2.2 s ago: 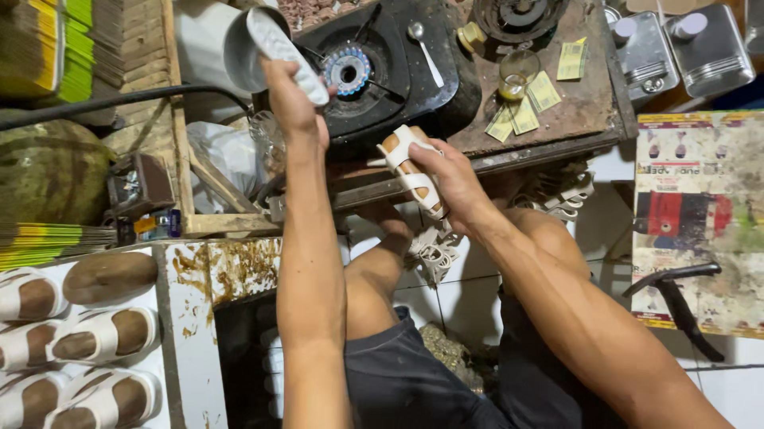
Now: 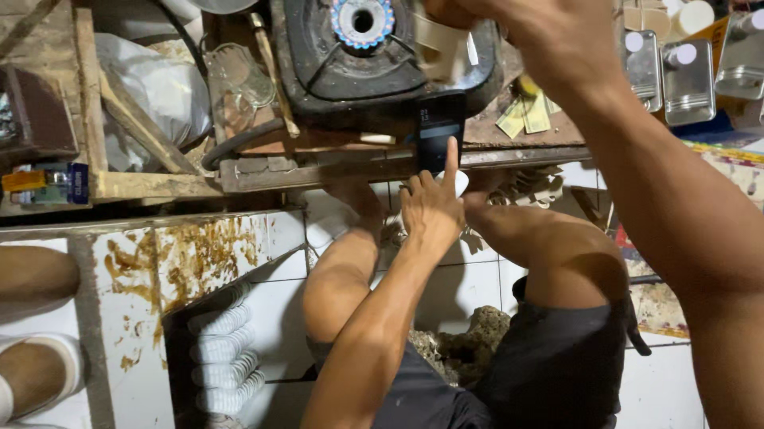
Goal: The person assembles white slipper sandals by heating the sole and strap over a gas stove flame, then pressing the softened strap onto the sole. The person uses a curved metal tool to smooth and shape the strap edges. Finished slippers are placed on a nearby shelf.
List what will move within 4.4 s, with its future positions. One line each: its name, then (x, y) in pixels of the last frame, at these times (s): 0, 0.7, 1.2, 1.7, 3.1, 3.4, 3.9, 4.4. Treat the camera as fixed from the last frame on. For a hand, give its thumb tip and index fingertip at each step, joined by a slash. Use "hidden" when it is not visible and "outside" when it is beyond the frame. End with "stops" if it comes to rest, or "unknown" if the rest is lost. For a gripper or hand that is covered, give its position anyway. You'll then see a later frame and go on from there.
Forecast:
white sandal sole: (457, 184) (470, 194) (510, 211) (467, 174) (452, 378) (453, 384) (450, 374) outside
white sandal upper on wooden last: (442, 42) (498, 46) hidden hidden (496, 410) (493, 416) (486, 403) outside
left hand: (460, 203)/(447, 141) (467, 220)/(451, 149) (514, 222)/(505, 190) (456, 149)/(465, 134) (427, 407)/(441, 342) (433, 413)/(445, 349) (426, 404)/(442, 345) outside/(430, 416)
right hand: (470, 7)/(467, 18) (515, 32)/(515, 20) unknown

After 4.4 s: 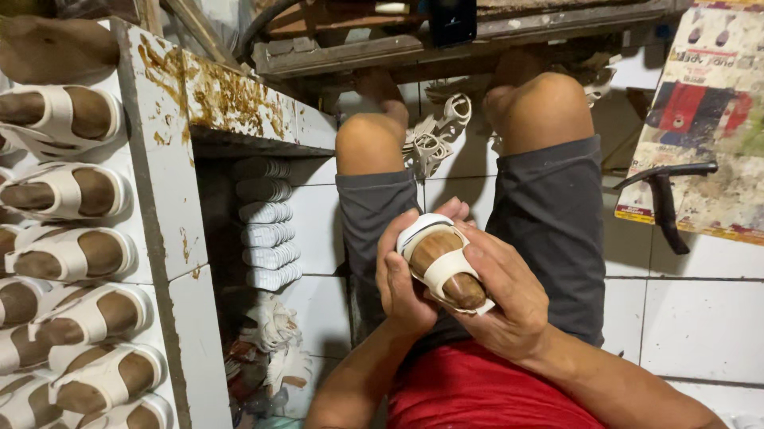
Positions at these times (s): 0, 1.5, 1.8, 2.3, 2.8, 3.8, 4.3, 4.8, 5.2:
white sandal sole: (423, 232) (430, 238) (441, 240) (494, 251) (496, 291) (482, 294) (489, 307) (476, 258) (463, 242)
white sandal upper on wooden last: (446, 268) (462, 264) (467, 271) (503, 301) (512, 328) (492, 330) (491, 335) (454, 285) (438, 266)
left hand: (390, 258)/(414, 214) (404, 266)/(425, 222) (417, 278)/(434, 238) (455, 295)/(483, 253) (482, 309)/(508, 277) (456, 301)/(481, 293) (487, 356)/(487, 306) (447, 268)/(445, 231) (425, 241)/(427, 209)
right hand: (437, 292)/(470, 245) (440, 293)/(476, 233) (447, 300)/(482, 243) (514, 326)/(502, 297) (538, 334)/(538, 290) (497, 339)/(507, 290) (494, 349)/(523, 269) (508, 312)/(509, 242) (498, 296)/(498, 231)

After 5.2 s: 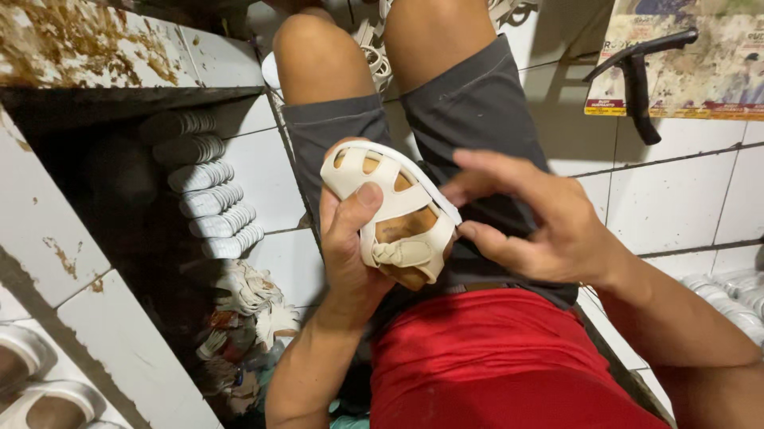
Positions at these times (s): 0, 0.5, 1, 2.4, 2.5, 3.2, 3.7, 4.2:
white sandal sole: (418, 179) (417, 159) (415, 96) (426, 169) (448, 138) (425, 176) (430, 176) (429, 165)
white sandal upper on wooden last: (392, 214) (389, 197) (359, 97) (416, 129) (413, 142) (409, 217) (411, 212) (407, 201)
left hand: (370, 188)/(367, 143) (372, 170)/(362, 123) (406, 139)/(372, 43) (432, 172)/(399, 81) (378, 159)/(368, 82) (412, 229)/(401, 154) (430, 232)/(406, 164) (438, 222)/(398, 153)
right hand: (467, 235)/(459, 158) (470, 211)/(456, 141) (427, 202)/(440, 119) (458, 162)/(437, 130) (442, 204)/(438, 127) (451, 196)/(430, 157) (458, 191)/(441, 156) (464, 196)/(446, 155)

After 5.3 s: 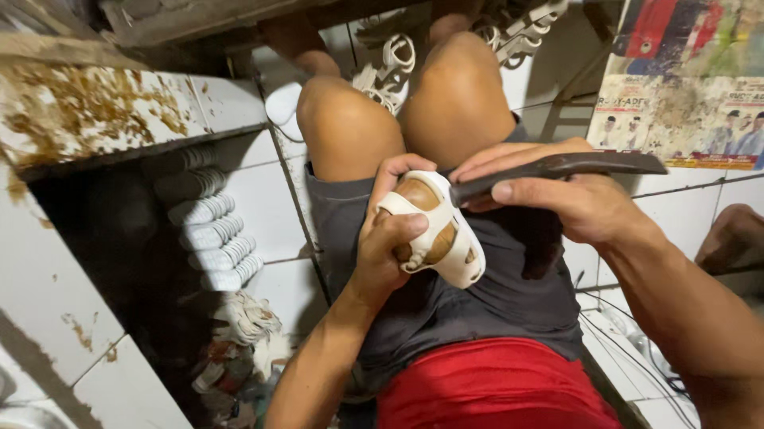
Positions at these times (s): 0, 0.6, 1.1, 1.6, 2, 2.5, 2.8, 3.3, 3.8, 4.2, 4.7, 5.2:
white sandal sole: (461, 223) (461, 223) (463, 222) (465, 213) (455, 193) (477, 242) (476, 226) (480, 235) (482, 239) (468, 227) (450, 209) (409, 207)
white sandal upper on wooden last: (432, 229) (431, 229) (430, 226) (433, 222) (430, 215) (464, 269) (464, 248) (468, 255) (449, 250) (435, 240) (422, 228) (394, 218)
curved metal cobbler's hammer: (555, 169) (558, 201) (574, 223) (590, 244) (590, 267) (613, 209) (578, 172) (563, 157) (574, 163) (611, 196) (643, 236) (607, 197)
left hand: (420, 222)/(426, 168) (415, 217)/(435, 165) (409, 216)/(432, 160) (408, 204)/(421, 153) (382, 191)/(400, 156) (482, 302)/(476, 238) (486, 275)/(466, 227) (485, 278)/(472, 226) (458, 243)/(455, 213) (428, 213)/(441, 191) (412, 195)/(428, 178) (394, 184)/(417, 185)
right hand: (502, 197)/(475, 185) (504, 228)/(481, 208) (522, 247)/(498, 225) (537, 259)/(512, 236) (554, 258)/(520, 229) (568, 219)/(521, 211) (540, 220)/(504, 210) (538, 224)/(498, 219) (526, 215)/(496, 200) (508, 216)/(490, 196) (521, 226)/(499, 212) (508, 207)/(482, 198)

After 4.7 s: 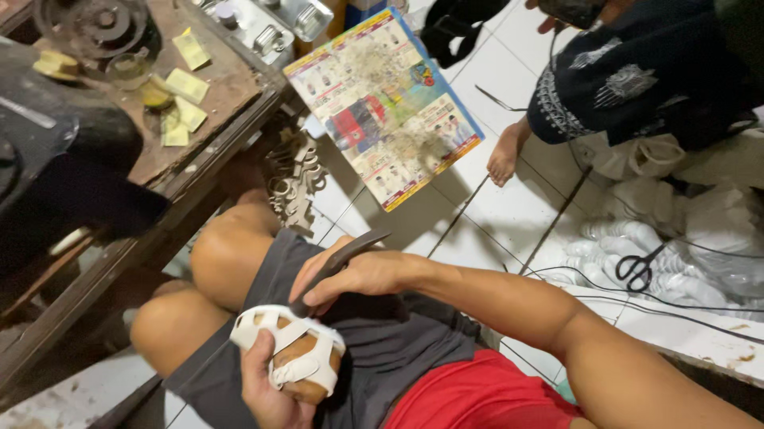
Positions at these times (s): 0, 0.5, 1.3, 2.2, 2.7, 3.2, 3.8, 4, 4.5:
white sandal sole: (301, 322) (293, 342) (305, 316) (291, 316) (287, 318) (276, 315) (283, 318) (272, 314) (281, 317)
white sandal upper on wooden last: (290, 353) (286, 361) (292, 341) (283, 345) (277, 347) (270, 348) (276, 352) (274, 351) (281, 351)
curved metal cobbler's hammer: (338, 261) (326, 259) (320, 246) (359, 268) (379, 304) (357, 285) (346, 275) (340, 272) (339, 257)
left hand: (259, 337)/(270, 315) (265, 336)/(289, 321) (268, 327)/(269, 309) (253, 332)/(271, 314) (253, 333)/(268, 319) (260, 334)/(272, 324) (266, 338)/(268, 325) (270, 337)/(265, 325) (289, 341)/(281, 326)
right hand: (311, 303)/(297, 304) (303, 296)/(290, 303) (301, 284)/(288, 289) (342, 308)/(324, 307) (345, 329)/(328, 315) (337, 321)/(320, 314) (330, 312)/(312, 303) (319, 303)/(304, 295) (327, 301)/(306, 299)

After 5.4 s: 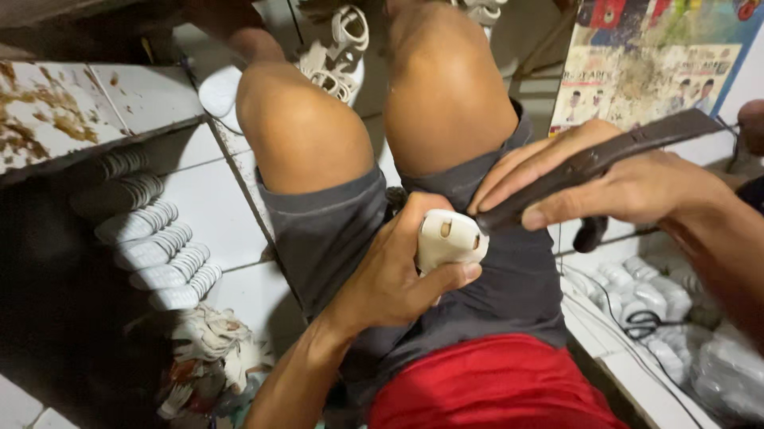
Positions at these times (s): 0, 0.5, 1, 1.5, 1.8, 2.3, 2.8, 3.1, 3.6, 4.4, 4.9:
white sandal sole: (466, 219) (395, 160) (388, 136) (398, 145) (399, 166) (415, 170) (428, 203) (423, 194) (427, 203) (437, 206) (440, 206)
white sandal upper on wooden last: (450, 244) (414, 227) (353, 164) (360, 170) (365, 191) (382, 203) (400, 228) (393, 217) (395, 228) (405, 226) (407, 224)
curved metal cobbler's hammer: (594, 162) (639, 159) (540, 223) (548, 220) (565, 243) (569, 219) (591, 204) (566, 214) (552, 190) (567, 193) (575, 167)
left hand: (473, 268)/(453, 224) (394, 277)/(297, 156) (349, 146)/(341, 113) (365, 160)/(308, 116) (403, 191)/(302, 156) (434, 208)/(332, 178) (373, 224)/(355, 148) (390, 212)/(376, 149) (401, 224)/(402, 172) (412, 227)/(405, 163) (435, 233)/(426, 175)
right hand: (524, 233)/(485, 215) (601, 183)/(535, 167) (503, 222)/(464, 185) (507, 228)/(471, 197) (503, 245)/(478, 212) (488, 223)/(469, 196) (524, 230)/(489, 208) (501, 235)/(479, 213) (473, 227)/(446, 209) (501, 216)/(475, 193) (494, 211)/(464, 196)

